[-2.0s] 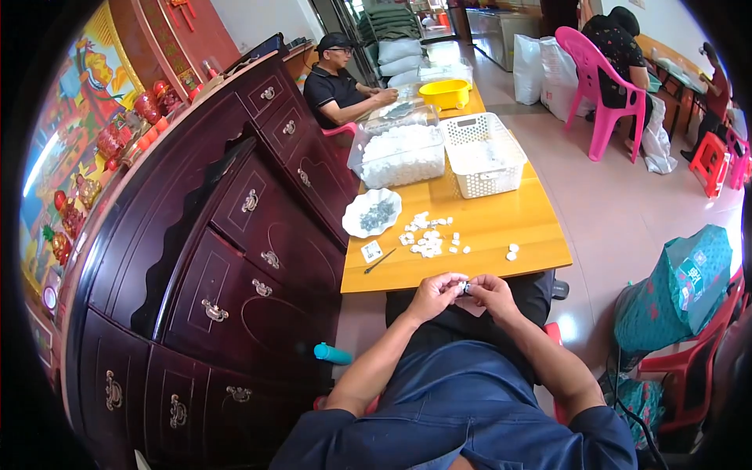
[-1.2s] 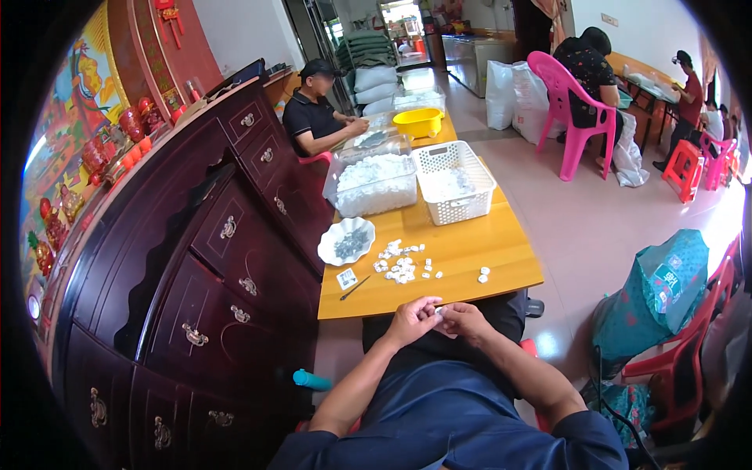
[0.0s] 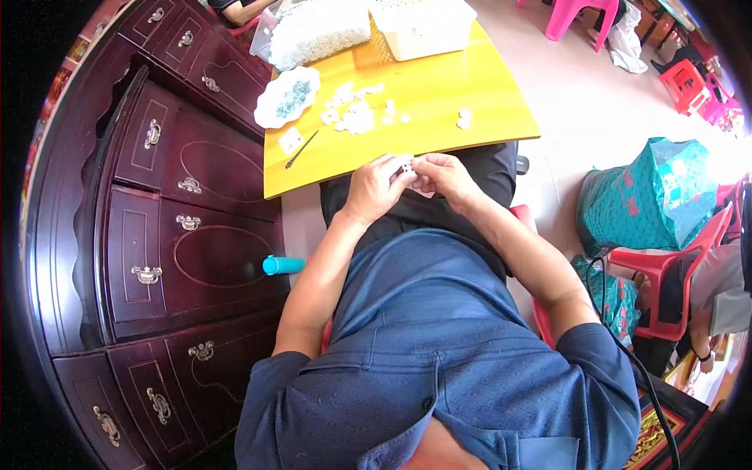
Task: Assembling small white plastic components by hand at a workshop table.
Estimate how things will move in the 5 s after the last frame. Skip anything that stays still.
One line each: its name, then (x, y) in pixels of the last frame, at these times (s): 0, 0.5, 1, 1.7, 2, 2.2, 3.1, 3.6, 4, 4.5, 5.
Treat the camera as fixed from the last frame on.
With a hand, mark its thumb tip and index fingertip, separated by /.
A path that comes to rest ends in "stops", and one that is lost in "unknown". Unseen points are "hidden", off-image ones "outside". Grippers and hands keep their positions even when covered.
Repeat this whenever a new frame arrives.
round white plastic assembly: (408, 167) (408, 168) (422, 163) (476, 126) (479, 114) (475, 116) (467, 110) (463, 106) stops
white plastic half with holes: (405, 119) (405, 119) (405, 119) (405, 119) (405, 119) (405, 119) (404, 120) (403, 128) (403, 135) (408, 133) (409, 127)
left hand: (412, 174)/(409, 159) (413, 173)/(411, 162) (422, 168)/(421, 157) (372, 109)/(370, 107) (375, 112)/(373, 114) (377, 105)/(375, 108) (387, 156)/(386, 151) (389, 151)/(386, 146) (395, 145)/(394, 138) (398, 137)/(398, 129) (400, 131)/(400, 121)
right hand: (413, 161)/(413, 173) (416, 164)/(414, 174) (428, 163)/(421, 171) (476, 118)/(473, 129) (480, 106)/(482, 113) (476, 109)/(482, 115) (411, 126)/(413, 121) (408, 128)/(412, 126) (410, 140)/(411, 137) (413, 136)/(408, 134) (414, 130)/(409, 129)

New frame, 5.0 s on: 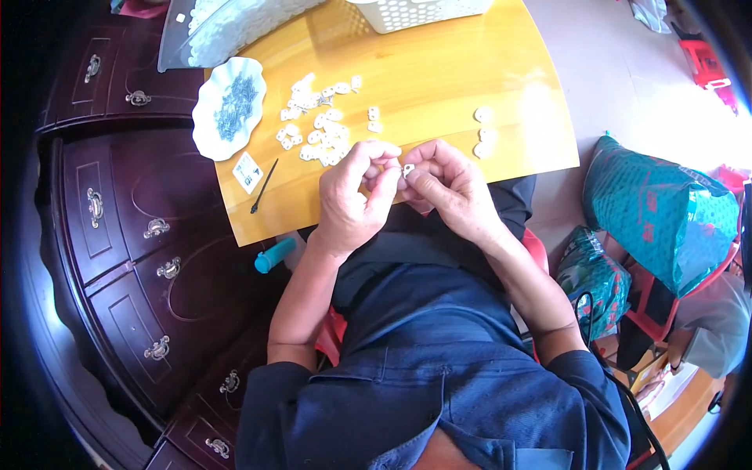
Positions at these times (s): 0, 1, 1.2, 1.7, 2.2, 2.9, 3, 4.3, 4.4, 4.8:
white plastic half with holes: hidden hidden hidden hidden hidden hidden hidden hidden (346, 146) (387, 167)
left hand: (394, 167)/(392, 155) (393, 167)/(397, 151) (392, 170)/(398, 153) (346, 162)/(343, 139) (336, 180)/(332, 159) (336, 158)/(336, 141) (337, 159)/(337, 142) (353, 146)/(347, 144) (355, 149)/(350, 147) (382, 166)/(383, 153)

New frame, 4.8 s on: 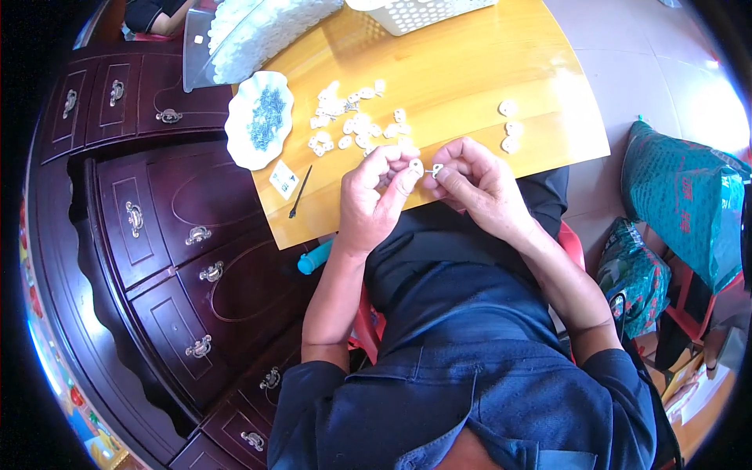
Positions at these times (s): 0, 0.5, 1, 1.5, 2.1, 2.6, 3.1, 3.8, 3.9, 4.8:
white plastic half with holes: (437, 170) (437, 170) (435, 171) (434, 170) (439, 169) (442, 170) (448, 167) (446, 164) (447, 162) (448, 156)
white plastic half with holes: (416, 168) (418, 170) (425, 173) (428, 172) (437, 170) (438, 171) (445, 167) (444, 164) (445, 162) (446, 156)
left hand: (412, 168)/(412, 155) (412, 170)/(416, 158) (419, 172)/(424, 162) (428, 174)/(432, 158) (438, 173)/(436, 144) (443, 174)/(441, 148) (445, 169)/(443, 140) (451, 172)/(443, 149) (447, 169)/(436, 154) (443, 167)/(442, 176)
right hand: (443, 170)/(437, 168) (443, 172)/(435, 167) (440, 174)/(432, 167) (439, 168)/(431, 172) (453, 157)/(440, 162) (453, 157)/(439, 171) (459, 154)/(445, 165) stops

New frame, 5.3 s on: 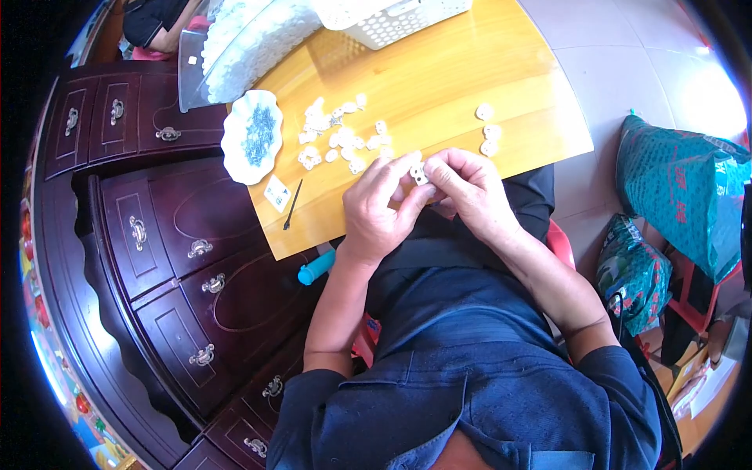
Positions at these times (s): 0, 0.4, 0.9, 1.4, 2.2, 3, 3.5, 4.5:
white plastic half with holes: (419, 174) (420, 176) (420, 176) (421, 174) (458, 140) (474, 127) stops
white plastic half with holes: (417, 174) (417, 176) (417, 177) (419, 175) (458, 140) (474, 127) stops
left hand: (425, 182)/(413, 157) (420, 178)/(418, 161) (420, 176)/(418, 162) (421, 176)/(418, 161) (357, 181)/(349, 170) (348, 171)/(346, 168) (388, 196)/(383, 186) (351, 124)/(350, 117)
right hand: (431, 162)/(422, 176) (428, 167)/(422, 179) (429, 168)/(421, 178) (432, 165)/(423, 176) (465, 140)/(469, 141) (419, 176)/(409, 162) (396, 178)/(391, 181) (438, 179)/(428, 172)

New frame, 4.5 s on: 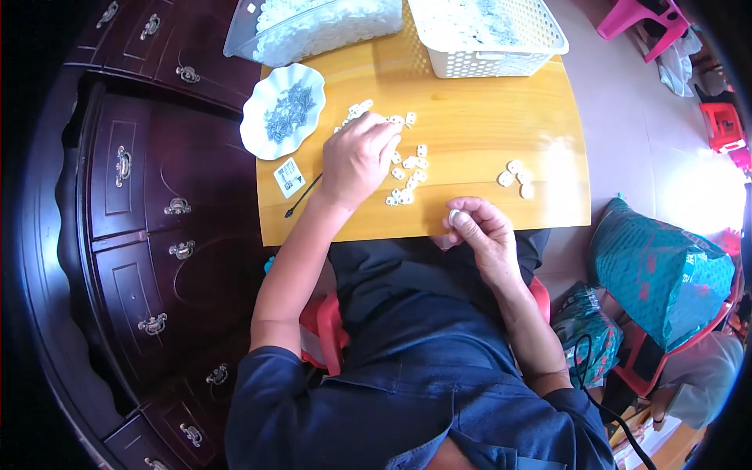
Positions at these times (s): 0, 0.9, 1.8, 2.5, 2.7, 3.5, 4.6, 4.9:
small white plastic piece: (454, 216) (453, 213) hidden hidden hidden (428, 262) stops
left hand: (397, 137)/(399, 131) (403, 120)/(399, 116) (356, 214)/(357, 206) (399, 264)/(397, 263) (422, 279)/(424, 277) (417, 260)/(422, 256) stops
right hand: (460, 214)/(451, 205) (455, 214)/(451, 209) (402, 169)/(409, 165) (425, 250)/(427, 242) (439, 260)/(437, 255) stops

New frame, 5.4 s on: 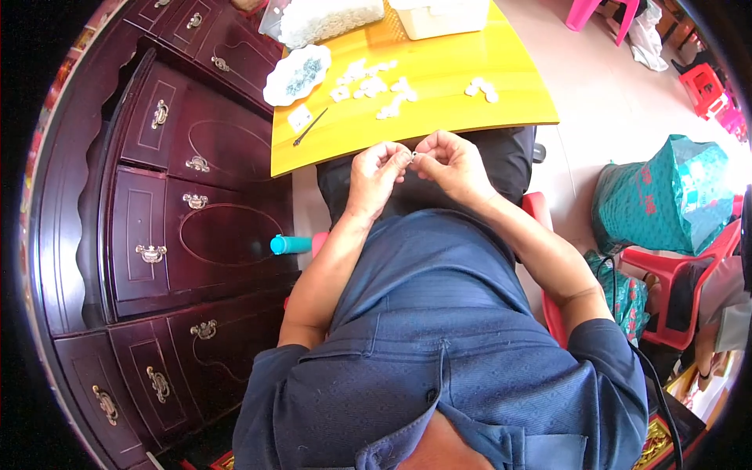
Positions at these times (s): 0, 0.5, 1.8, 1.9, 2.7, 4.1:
left hand: (407, 153)/(409, 156) (395, 150)/(403, 152) (401, 151)/(406, 154) (402, 151)/(407, 155) (405, 152)/(409, 156) (407, 113)/(408, 100)

